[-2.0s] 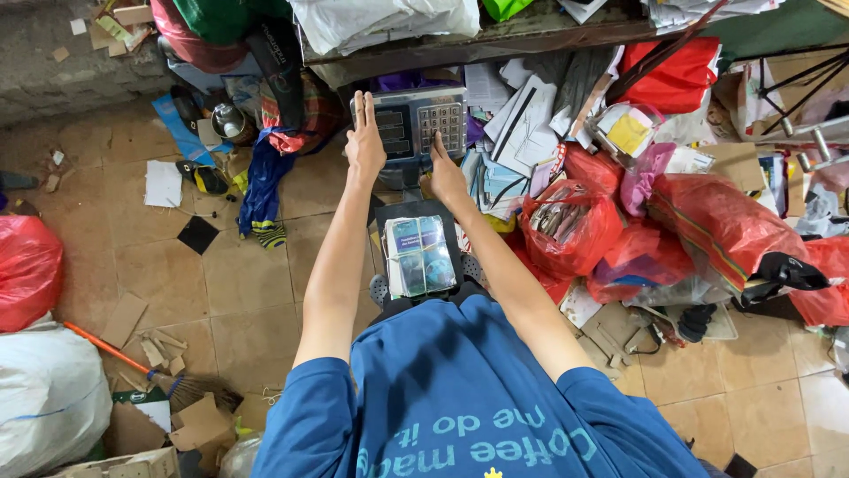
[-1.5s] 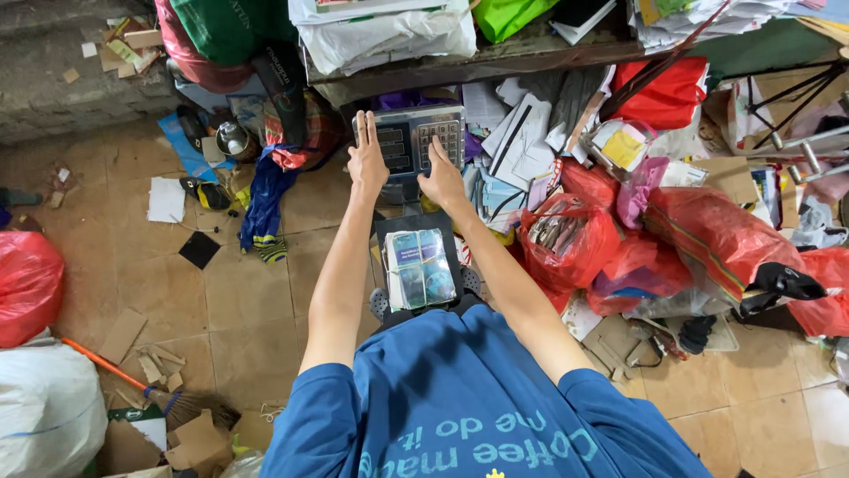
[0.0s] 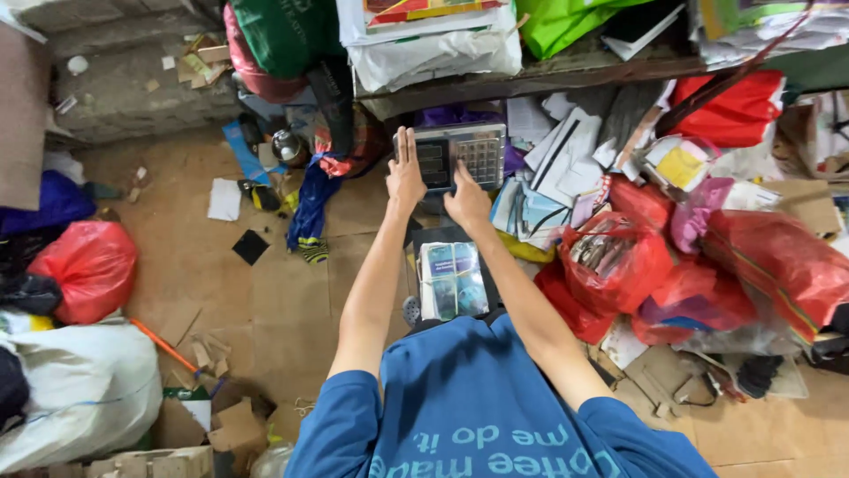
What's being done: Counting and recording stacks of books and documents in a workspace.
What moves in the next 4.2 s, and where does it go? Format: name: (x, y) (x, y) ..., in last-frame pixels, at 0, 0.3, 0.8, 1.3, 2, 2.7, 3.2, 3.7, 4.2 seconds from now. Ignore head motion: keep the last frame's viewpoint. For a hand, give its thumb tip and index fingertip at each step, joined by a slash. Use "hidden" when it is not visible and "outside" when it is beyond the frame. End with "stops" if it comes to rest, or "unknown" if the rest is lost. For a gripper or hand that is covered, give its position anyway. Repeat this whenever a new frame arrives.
left hand: (413, 181)/(407, 129) (411, 181)/(405, 130) (412, 181)/(409, 129) (403, 180)/(407, 128) (451, 201)/(443, 179) (454, 218)/(449, 176) (447, 226)/(449, 183) stops
right hand: (444, 196)/(453, 163) (443, 195)/(453, 169) (446, 201)/(458, 169) (450, 194)/(462, 161) (467, 195)/(482, 163) (470, 203)/(475, 164) (466, 214)/(477, 175) (463, 203)/(478, 158) (467, 203)/(475, 158)

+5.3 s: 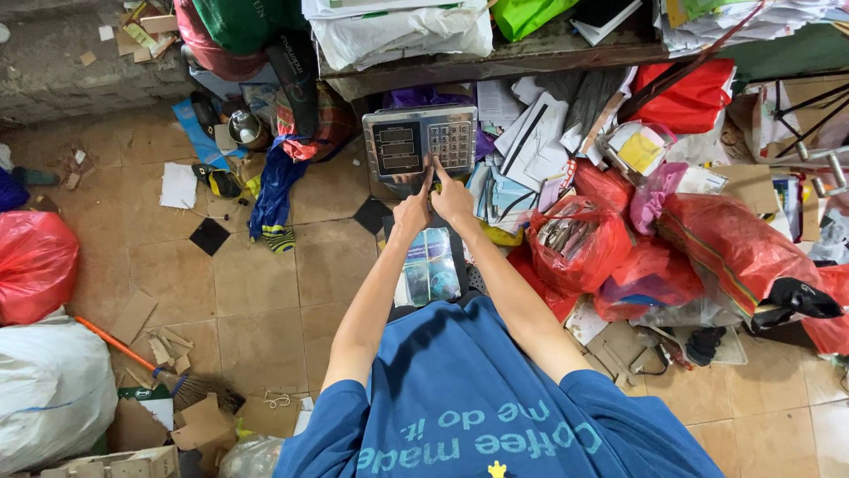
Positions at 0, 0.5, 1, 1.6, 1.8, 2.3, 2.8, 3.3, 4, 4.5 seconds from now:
right hand: (437, 192)/(435, 155) (436, 192)/(436, 154) (437, 190)/(440, 152) (439, 196)/(445, 157) (442, 182)/(454, 140) (445, 190)/(455, 148) (443, 202)/(455, 162) (445, 189)/(454, 146) (449, 185)/(460, 142) (448, 196)/(455, 155)

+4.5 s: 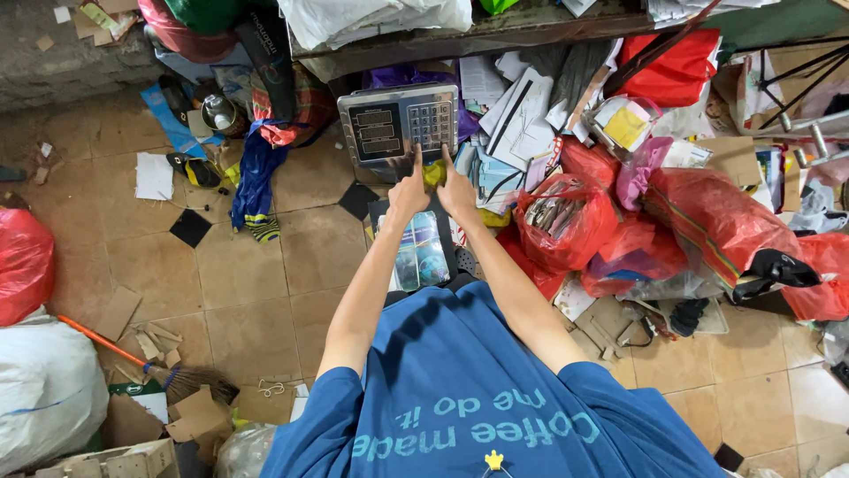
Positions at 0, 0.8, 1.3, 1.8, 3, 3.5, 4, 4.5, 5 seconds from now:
left hand: (424, 194)/(414, 143) (425, 190)/(417, 142) (423, 192)/(415, 144) (417, 196)/(412, 145) (414, 237)/(400, 192) (372, 146)/(366, 106) (366, 154)/(373, 104) (365, 153)/(368, 101) (373, 156)/(368, 100)
right hand: (441, 185)/(447, 142) (436, 176)/(440, 135) (440, 169)/(452, 123) (446, 165)/(450, 122) (436, 189)/(444, 145) (436, 183)/(449, 138) (436, 167)/(446, 119) (431, 172)/(433, 122) (428, 166)/(431, 117)

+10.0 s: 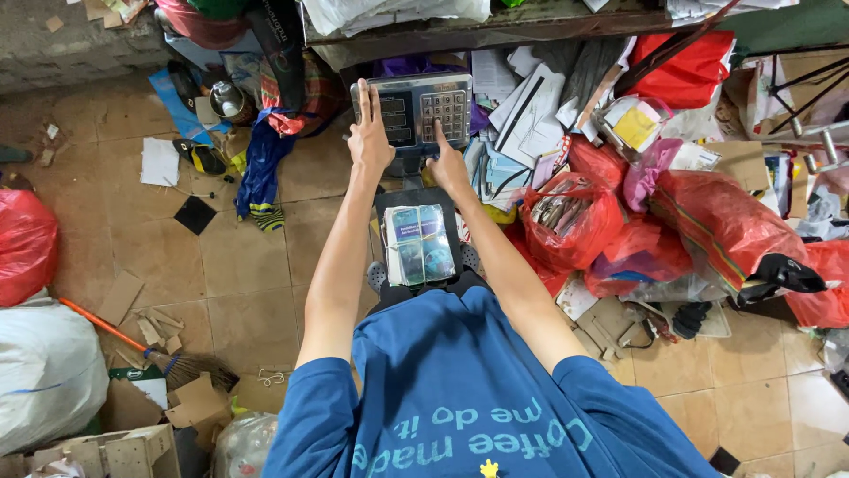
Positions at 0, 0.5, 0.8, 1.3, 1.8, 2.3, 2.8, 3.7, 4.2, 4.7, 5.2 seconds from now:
left hand: (385, 148)/(368, 84) (384, 149)/(367, 85) (382, 147)/(368, 84) (384, 147)/(369, 84) (384, 147)/(370, 83) (384, 148)/(370, 84) (385, 147)/(367, 82) (383, 149)/(366, 83) (396, 208)/(373, 172) (387, 307)/(364, 291) (458, 277)/(449, 246)
right hand: (431, 162)/(442, 117) (435, 159)/(446, 115) (433, 162)/(445, 117) (427, 161)/(439, 116) (427, 164)/(435, 117) (424, 152)/(430, 106) (427, 153)/(438, 104) (448, 166)/(453, 113) (468, 246)/(482, 212) (523, 301)/(535, 277) (524, 276)/(542, 250)

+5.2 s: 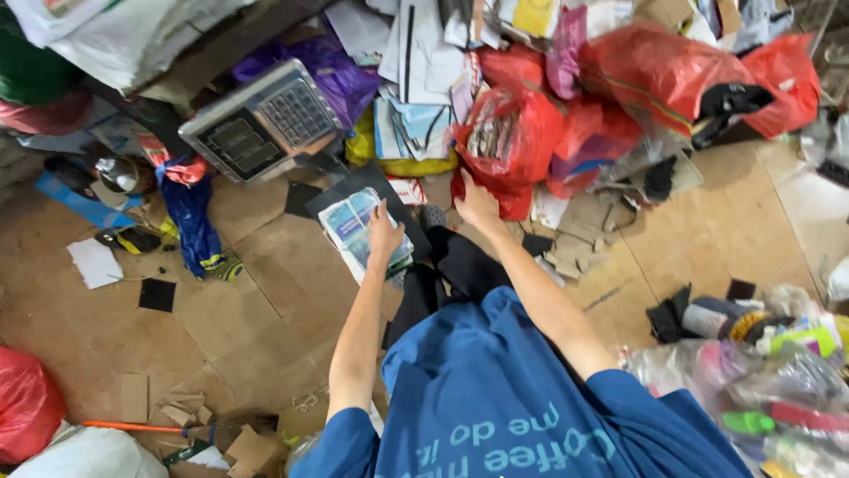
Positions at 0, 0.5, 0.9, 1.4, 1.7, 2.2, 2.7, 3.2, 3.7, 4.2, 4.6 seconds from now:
black notebook with white pages: hidden outside outside outside outside (447, 87) (420, 164) (405, 159) (406, 167) (365, 180) (360, 149)
blue pen: hidden hidden hidden hidden hidden hidden hidden (408, 174) (397, 178) (369, 191) (368, 173)
left hand: (402, 224)/(381, 199) (405, 214)/(385, 200) (437, 180)/(426, 173) (449, 175)/(442, 172) (451, 173)/(442, 171) (437, 107)/(414, 97) (436, 176)/(411, 152) (412, 187)/(402, 170) (409, 198)/(406, 188) (361, 211)/(362, 186) (352, 198)/(359, 167)
right hand: (457, 199)/(465, 165) (446, 62)/(447, 50) outside outside outside (463, 121)/(476, 122) (439, 207)/(443, 197) (435, 179)/(428, 168) (408, 189)/(395, 172) (364, 183)/(357, 173) (342, 165)/(340, 161)

